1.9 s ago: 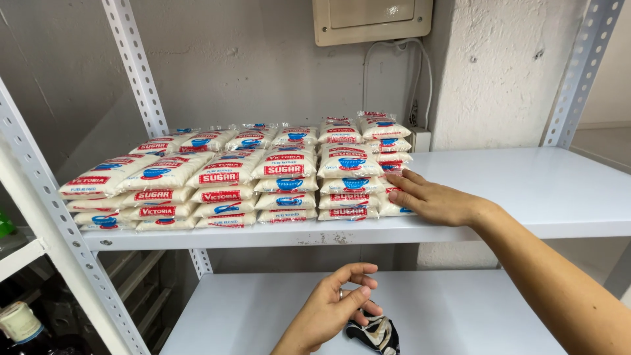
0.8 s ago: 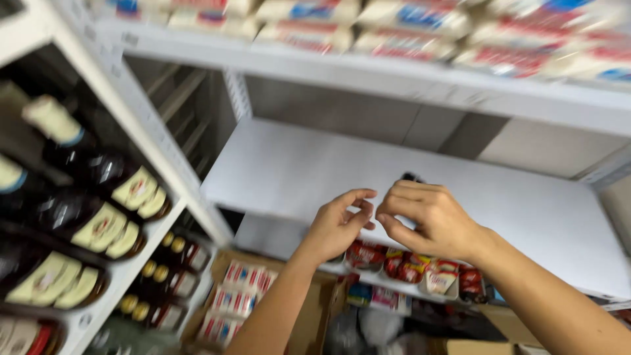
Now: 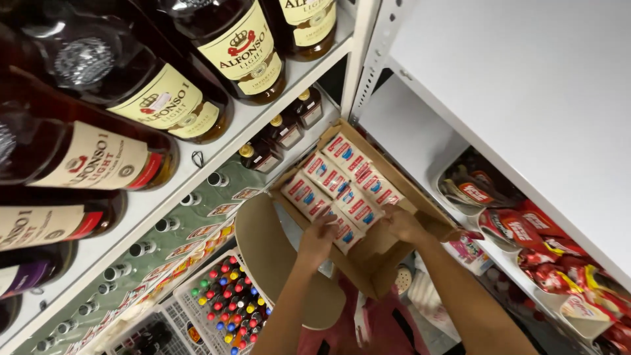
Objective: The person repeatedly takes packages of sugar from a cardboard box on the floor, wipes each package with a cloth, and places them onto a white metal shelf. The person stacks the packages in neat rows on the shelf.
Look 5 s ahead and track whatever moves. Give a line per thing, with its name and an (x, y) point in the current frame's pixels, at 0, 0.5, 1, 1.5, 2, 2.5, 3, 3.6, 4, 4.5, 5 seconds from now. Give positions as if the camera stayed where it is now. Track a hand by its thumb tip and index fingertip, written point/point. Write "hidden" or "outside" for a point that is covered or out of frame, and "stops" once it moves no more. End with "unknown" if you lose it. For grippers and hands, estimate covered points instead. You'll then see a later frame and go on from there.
white Victoria sugar packet: (361, 211) (354, 208) (359, 221) (462, 199) outside outside outside outside outside outside outside
left hand: (334, 227)/(335, 218) (322, 230)/(324, 222) (324, 230)/(329, 224) (418, 171)/(477, 153) outside outside outside outside outside outside outside
right hand: (383, 219)/(381, 207) (361, 217)/(372, 196) (357, 220)/(366, 211) (498, 219)/(476, 214) outside outside outside outside outside outside outside

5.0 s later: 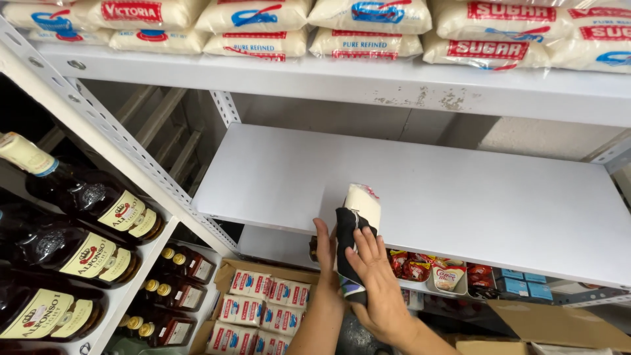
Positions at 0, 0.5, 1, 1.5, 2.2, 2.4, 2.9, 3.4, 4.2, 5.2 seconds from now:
black patterned cloth: (350, 251) (363, 210) (357, 255) (424, 197) (440, 194) stops
white Victoria sugar packet: (361, 225) (348, 241) (327, 223) (337, 230) (422, 232) (438, 240) (464, 247) outside outside outside
left hand: (314, 222)/(357, 212) (317, 226)/(346, 204) (289, 216)/(325, 199) (297, 218)/(333, 204) (386, 202)/(371, 181) (413, 237)/(400, 205) (435, 239)/(418, 197) (593, 249)/(579, 184) (545, 122)/(551, 94) (539, 127)/(550, 103)
right hand: (351, 285)/(349, 246) (356, 224)/(370, 195) (383, 270)/(353, 258) (382, 213)/(399, 176) (471, 220)/(421, 193) (481, 223)/(432, 202) (472, 220)/(457, 205) outside outside outside

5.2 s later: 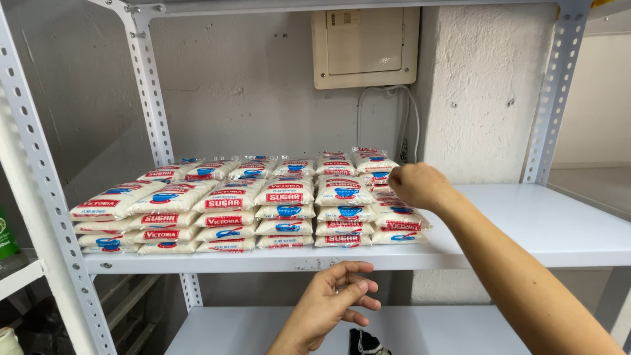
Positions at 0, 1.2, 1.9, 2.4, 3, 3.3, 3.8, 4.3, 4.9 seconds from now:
black patterned cloth: (367, 344) (367, 344) (367, 344) (367, 344) (367, 344) (367, 344) (367, 344) (367, 344) outside
left hand: (364, 284)/(372, 272) (360, 298)/(372, 287) outside outside outside outside outside outside outside
right hand: (390, 179)/(394, 183) (392, 255)/(381, 218) outside outside outside outside outside outside outside/(354, 345)

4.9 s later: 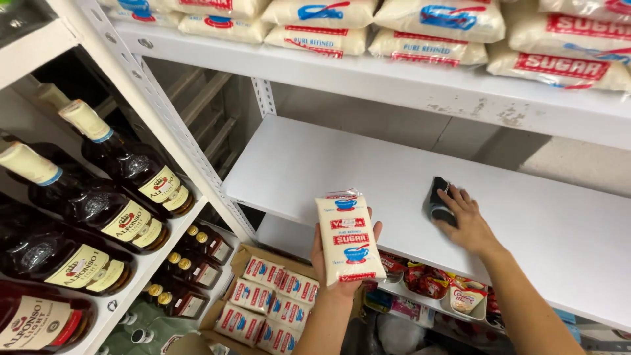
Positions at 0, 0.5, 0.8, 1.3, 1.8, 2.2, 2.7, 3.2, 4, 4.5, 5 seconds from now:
black patterned cloth: (442, 201) (391, 227) (390, 212) (365, 265) (420, 231) (432, 230) (434, 215) (387, 213) (402, 236) (438, 208) (475, 217)
white Victoria sugar packet: (349, 240) (365, 229) (372, 233) (348, 217) (397, 229) (396, 232) (369, 236) (373, 241) (374, 241) (374, 243) (396, 230)
left hand: (318, 221)/(341, 200) (347, 212)/(375, 198) (356, 216)/(384, 201) (324, 204)/(353, 188) (402, 206)/(385, 179) (352, 199)/(362, 187) (343, 217)/(371, 200) (361, 218)/(389, 206) (358, 221)/(379, 212) (356, 222)/(383, 210) (378, 209)/(393, 194)
right hand: (428, 227)/(437, 190) (383, 245)/(394, 202) (380, 227)/(397, 190) (380, 298)/(358, 251) (422, 212)/(393, 210) (441, 225)/(407, 213) (443, 217)/(441, 198) (376, 234)/(387, 191) (421, 262)/(392, 224) (424, 232)/(435, 194) (436, 220)/(409, 195)

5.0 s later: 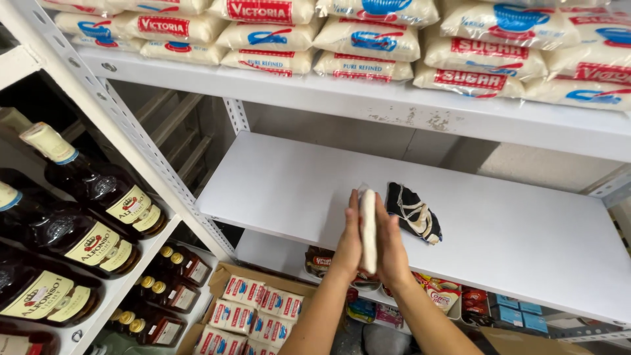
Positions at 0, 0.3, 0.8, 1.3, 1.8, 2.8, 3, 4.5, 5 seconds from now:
white Victoria sugar packet: (368, 231) (392, 232) (411, 234) (488, 247) outside outside outside outside outside
left hand: (346, 210)/(361, 196) (367, 204)/(357, 190) (395, 226)/(390, 208) (465, 229)/(466, 210) (584, 179)/(606, 159) (508, 70)/(523, 56) (500, 77)/(520, 59) (487, 121)/(508, 106) (352, 209)/(361, 195)
right hand: (396, 216)/(374, 196) (448, 226)/(397, 206) (433, 220)/(425, 204) (519, 229)/(507, 215) outside outside outside outside (361, 220)/(347, 207)

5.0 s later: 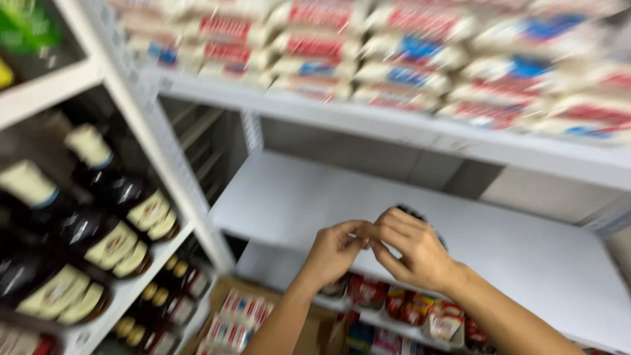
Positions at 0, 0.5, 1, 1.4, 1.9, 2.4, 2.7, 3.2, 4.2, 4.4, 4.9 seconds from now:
black patterned cloth: (419, 219) (419, 219) (419, 219) (419, 219) (419, 219) (419, 219) (419, 219) (395, 232) (346, 232) (307, 252) (364, 240)
white Victoria sugar packet: hidden outside outside outside outside (207, 327) (245, 285) (329, 263) (350, 265) (353, 258) (332, 257)
left hand: (362, 239)/(370, 226) (260, 322)/(262, 315) outside outside outside (202, 345)/(214, 324) (219, 292)/(238, 260) (287, 254)/(320, 230) (312, 253)/(342, 236) (301, 263)/(332, 230) (297, 248)/(328, 231)
right hand: (376, 246)/(363, 232) (287, 316)/(278, 310) outside outside outside (234, 323)/(236, 325) (279, 299)/(281, 294) (385, 256)/(391, 219) (335, 249)/(348, 212) (295, 273)/(314, 227) (358, 235)/(363, 214)

